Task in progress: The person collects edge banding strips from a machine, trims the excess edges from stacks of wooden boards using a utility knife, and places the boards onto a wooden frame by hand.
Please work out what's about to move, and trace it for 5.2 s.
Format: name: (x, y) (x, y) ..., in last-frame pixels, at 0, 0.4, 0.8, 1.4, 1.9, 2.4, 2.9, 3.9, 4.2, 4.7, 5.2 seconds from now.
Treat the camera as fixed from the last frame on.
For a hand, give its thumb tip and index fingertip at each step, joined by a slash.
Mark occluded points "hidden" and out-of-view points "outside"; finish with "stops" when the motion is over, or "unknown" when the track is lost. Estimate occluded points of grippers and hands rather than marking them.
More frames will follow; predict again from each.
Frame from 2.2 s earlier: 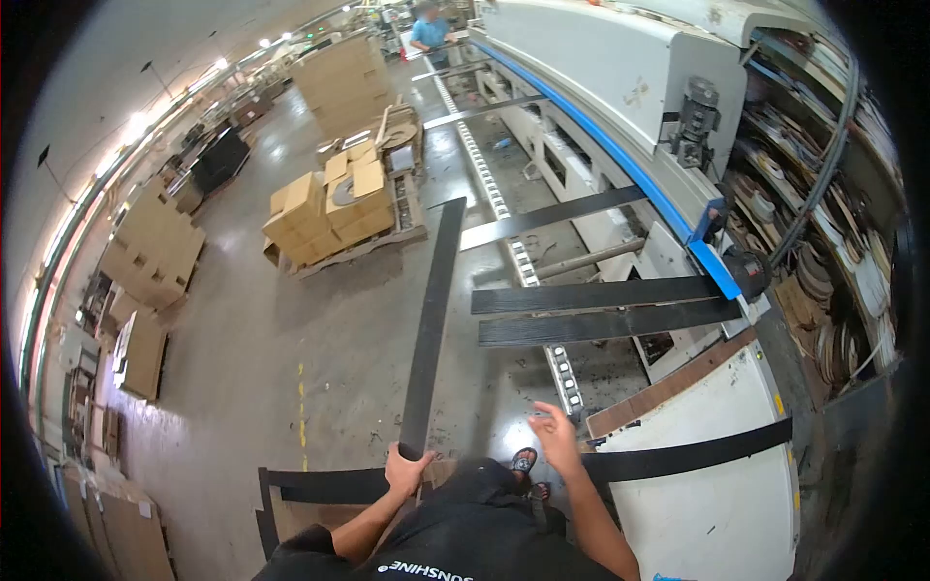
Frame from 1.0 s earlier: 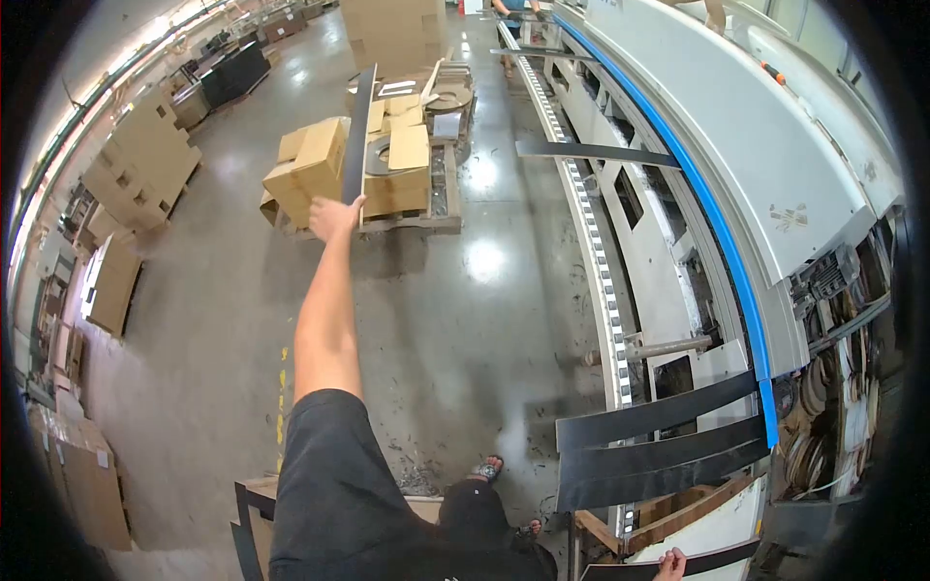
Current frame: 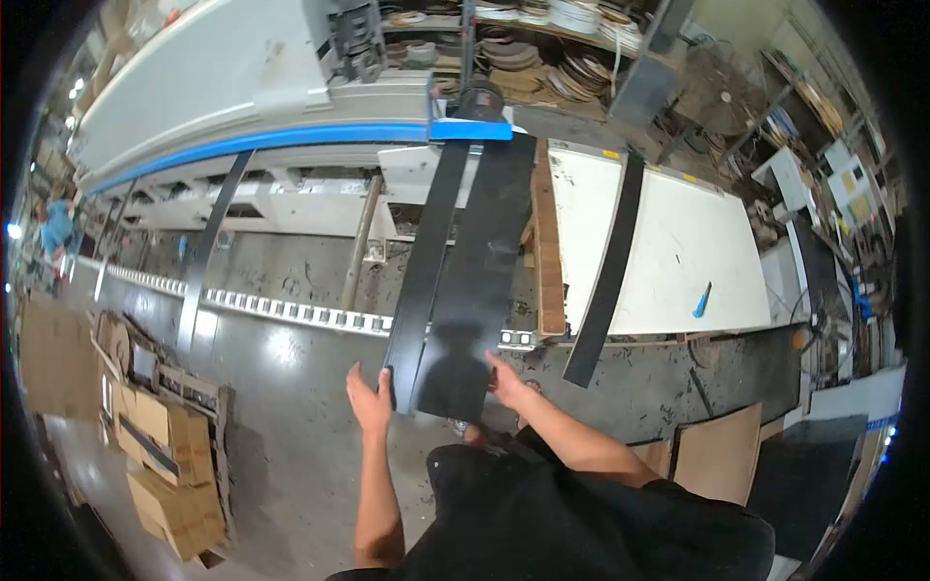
black laminated board strip: (494, 276) (542, 278) (605, 244) (588, 294) (539, 331) (604, 284) (611, 263) stops
black laminated board strip: (464, 273) (464, 273) (464, 273) (464, 273) (464, 273) (464, 273) (464, 273) (509, 262) (514, 267) (476, 332) (429, 345)
black laminated board strip: (423, 272) (441, 258) (478, 253) stops
left hand: (382, 370)/(358, 365) (411, 363)/(389, 366) (577, 362)/(565, 371) (464, 449)/(461, 453) (451, 485)/(454, 488) (557, 386)/(545, 399) (587, 333)/(570, 326) (520, 379)/(491, 348) (528, 425)/(495, 397) (537, 452)/(505, 433) (545, 495)/(507, 502)
right hand: (486, 351)/(481, 361) (537, 355)/(541, 360) (595, 355)/(592, 365) (651, 331)/(634, 321) (598, 397)/(588, 393) (621, 267)/(630, 262) (606, 303)/(622, 276) (573, 253)/(559, 262) (578, 291)/(566, 280) (615, 361)/(607, 357) (590, 383)/(570, 373)

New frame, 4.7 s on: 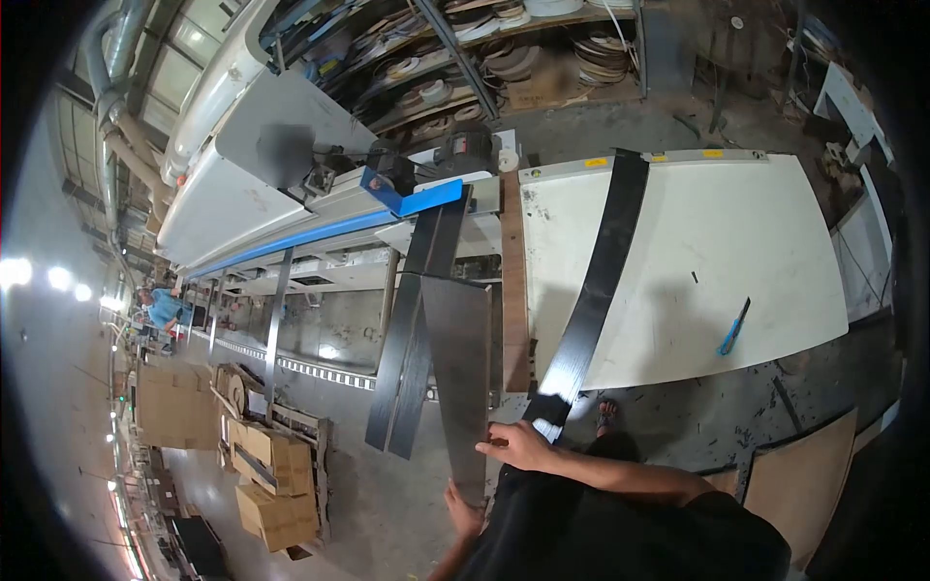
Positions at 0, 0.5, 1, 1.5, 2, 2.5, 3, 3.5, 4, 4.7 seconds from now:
black laminated board strip: (461, 385) (407, 404) (349, 490) (263, 513) (247, 463) stops
black laminated board strip: (421, 334) (421, 334) (421, 334) (421, 334) (421, 334) (421, 334) (421, 334) (451, 344) (487, 331) (588, 325)
black laminated board strip: (397, 331) (397, 331) (397, 331) (397, 331) (397, 331) (397, 331) (397, 331) (433, 342) (450, 344) (453, 322)
black laminated board strip: (276, 320) (276, 320) (276, 320) (276, 320) (276, 320) (276, 320) (402, 336) (419, 339) (439, 339) (450, 317)
left hand: (487, 500)/(450, 480) (486, 539)/(450, 535) (432, 536)/(419, 544) (306, 525)/(308, 534) (324, 467)/(318, 477) (321, 445)/(318, 450) (373, 385)/(371, 393) (399, 406)/(400, 414) (420, 411)/(421, 422) (468, 425)/(435, 418)
right hand: (480, 449)/(486, 440) (429, 466)/(427, 452) (412, 470)/(408, 459) (424, 439)/(428, 428) (469, 424)/(480, 415) (484, 440)/(493, 430) (524, 463)/(530, 451) (458, 389)/(479, 373) (488, 365)/(505, 367) (577, 351)/(594, 352)

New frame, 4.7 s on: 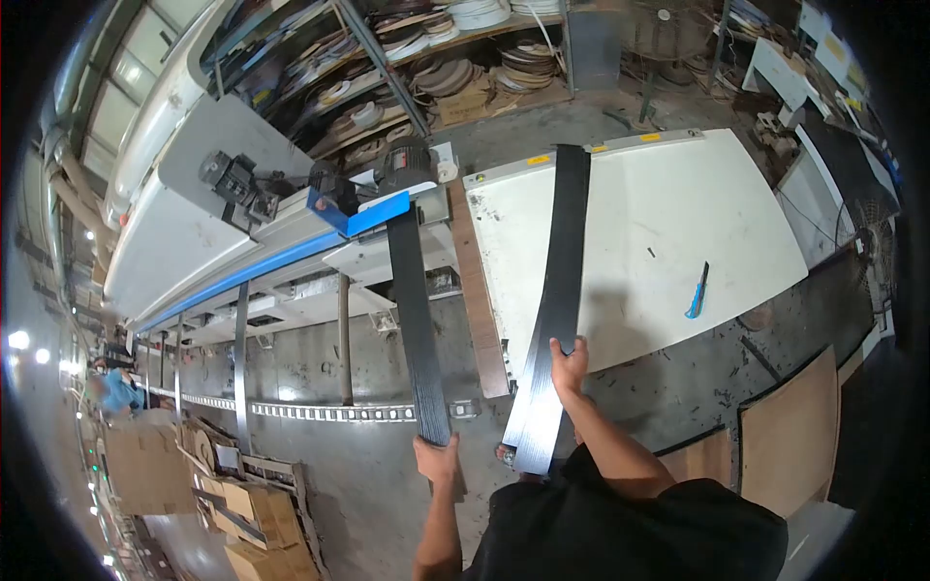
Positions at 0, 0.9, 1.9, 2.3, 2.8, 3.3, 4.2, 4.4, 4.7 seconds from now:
black laminated board strip: (420, 334) (550, 279) hidden hidden hidden hidden hidden hidden hidden
black laminated board strip: (416, 331) (558, 273) (560, 293) (564, 295) (564, 295) (564, 295) hidden hidden hidden
black laminated board strip: (241, 366) (241, 366) (241, 366) (318, 368) (357, 369) (488, 324) (560, 282) (557, 283) (564, 279)
stack of black laminated boards: (554, 311) (562, 281) (564, 291) (565, 291) (565, 291) (565, 291) (565, 291) (562, 287) (566, 282)
left hand: (456, 437)/(420, 437) (555, 397)/(513, 390) (506, 400)/(472, 390) (343, 423)/(302, 427) (391, 434)/(358, 426) (514, 450)/(469, 440) (539, 397)/(506, 408) (532, 403)/(513, 406) (539, 403)/(532, 401)
right hand: (553, 340)/(569, 339) (572, 322)/(579, 321) (569, 346)/(567, 338) (610, 413)/(607, 413) (616, 457)/(616, 461) (678, 442)/(674, 443) (609, 382)/(604, 379) (580, 386)/(579, 386) (558, 386)/(558, 376)

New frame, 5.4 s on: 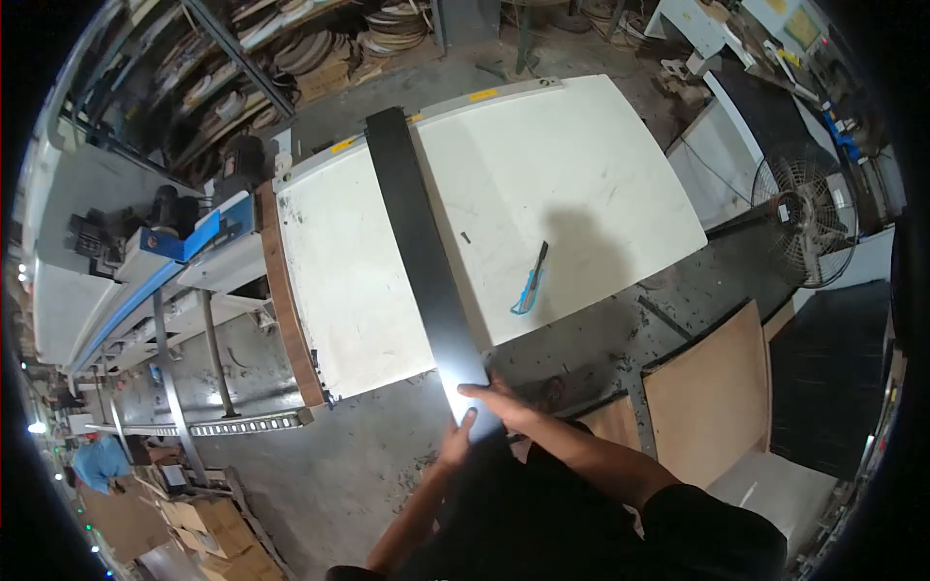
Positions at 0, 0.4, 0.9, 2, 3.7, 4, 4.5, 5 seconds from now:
stack of black laminated boards: (427, 273) (515, 267) (554, 255) (653, 255) (649, 229) (657, 220) (640, 241) (650, 239)
left hand: (471, 409)/(466, 403) (592, 354)/(592, 355) (521, 200)/(526, 204) (659, 289)/(642, 274) (610, 364)/(590, 355) (603, 381)/(584, 360) (618, 363)/(586, 367) (628, 362)/(591, 343)
right hand: (460, 389)/(466, 372) (584, 340)/(571, 345) (653, 312)/(636, 305) (724, 188)/(698, 165) (696, 110)/(684, 112) (698, 104)/(682, 110) (686, 108)/(679, 101) (683, 215)/(660, 195)

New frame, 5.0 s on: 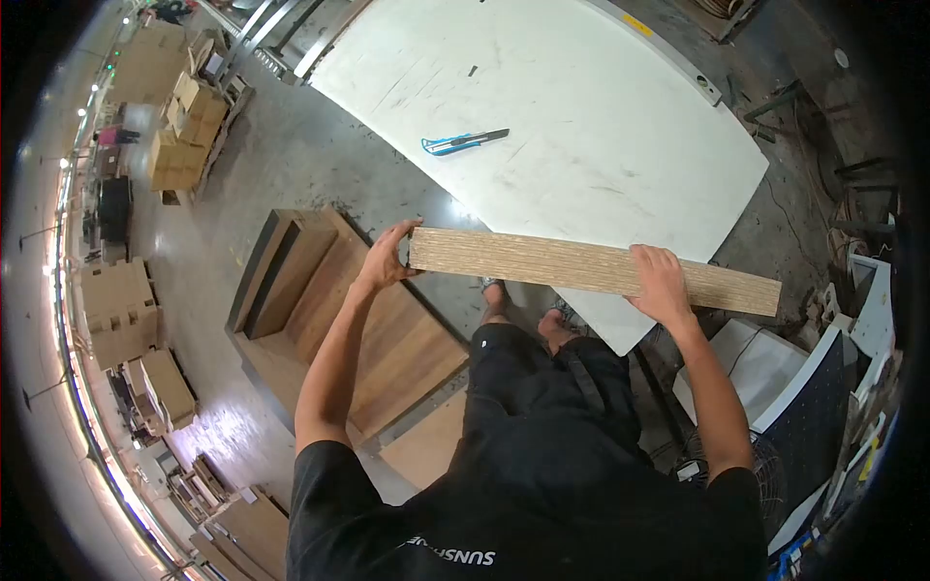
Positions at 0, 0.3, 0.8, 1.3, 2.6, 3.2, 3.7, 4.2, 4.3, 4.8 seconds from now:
stack of black laminated boards: (589, 267) (594, 264) (587, 257) (585, 252) (571, 247) (577, 254) (575, 256) (580, 258) (582, 260) (590, 258)
blue utility knife: (464, 142) (464, 142) (464, 142) (464, 142) (464, 142) (474, 142) (447, 236) (449, 232) (448, 232) (452, 214)
left hand: (420, 274)/(418, 219) (444, 274)/(446, 227) (452, 273)/(455, 223) unknown
right hand: (629, 295)/(634, 245) (657, 290)/(658, 247) (514, 287)/(528, 223) (517, 279)/(525, 223) (516, 279)/(523, 222) (518, 277)/(524, 229) stops

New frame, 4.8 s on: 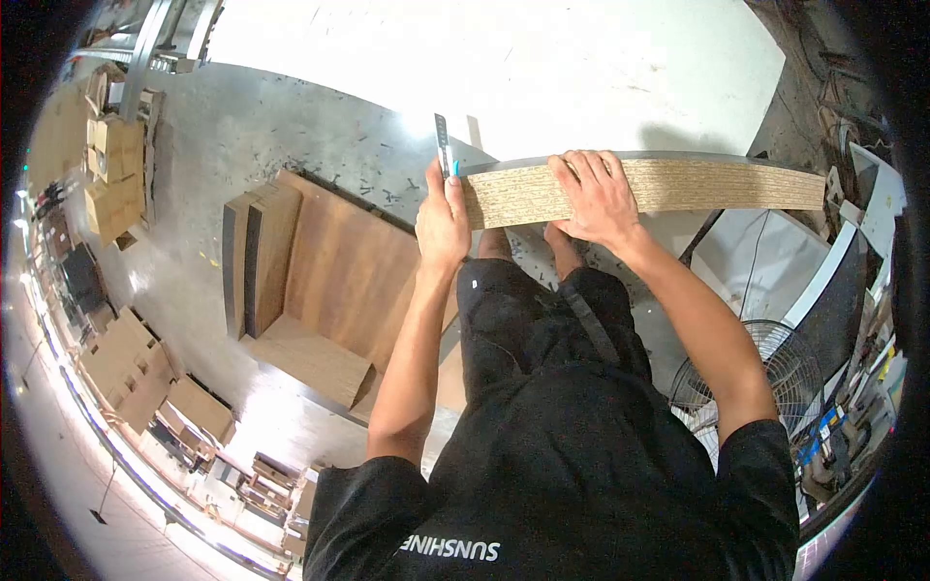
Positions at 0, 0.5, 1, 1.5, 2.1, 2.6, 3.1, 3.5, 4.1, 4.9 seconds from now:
stack of black laminated boards: (639, 184) (648, 185) (643, 186) (643, 188) (645, 186) (637, 187) (638, 185) (635, 183) (640, 180) (690, 181)
blue utility knife: (448, 157) (443, 179) (452, 177) (460, 258) (448, 248) (440, 208) (434, 205) (418, 184) (404, 242) (447, 54)
left hand: (452, 177)/(437, 157) (447, 201)/(432, 174) (464, 205)/(439, 188) (468, 269)/(449, 237) (459, 256)/(455, 225) (451, 221)/(445, 186) (444, 218)/(442, 184) (424, 184)/(425, 161) (422, 252)/(469, 237) (483, 237)/(462, 170)

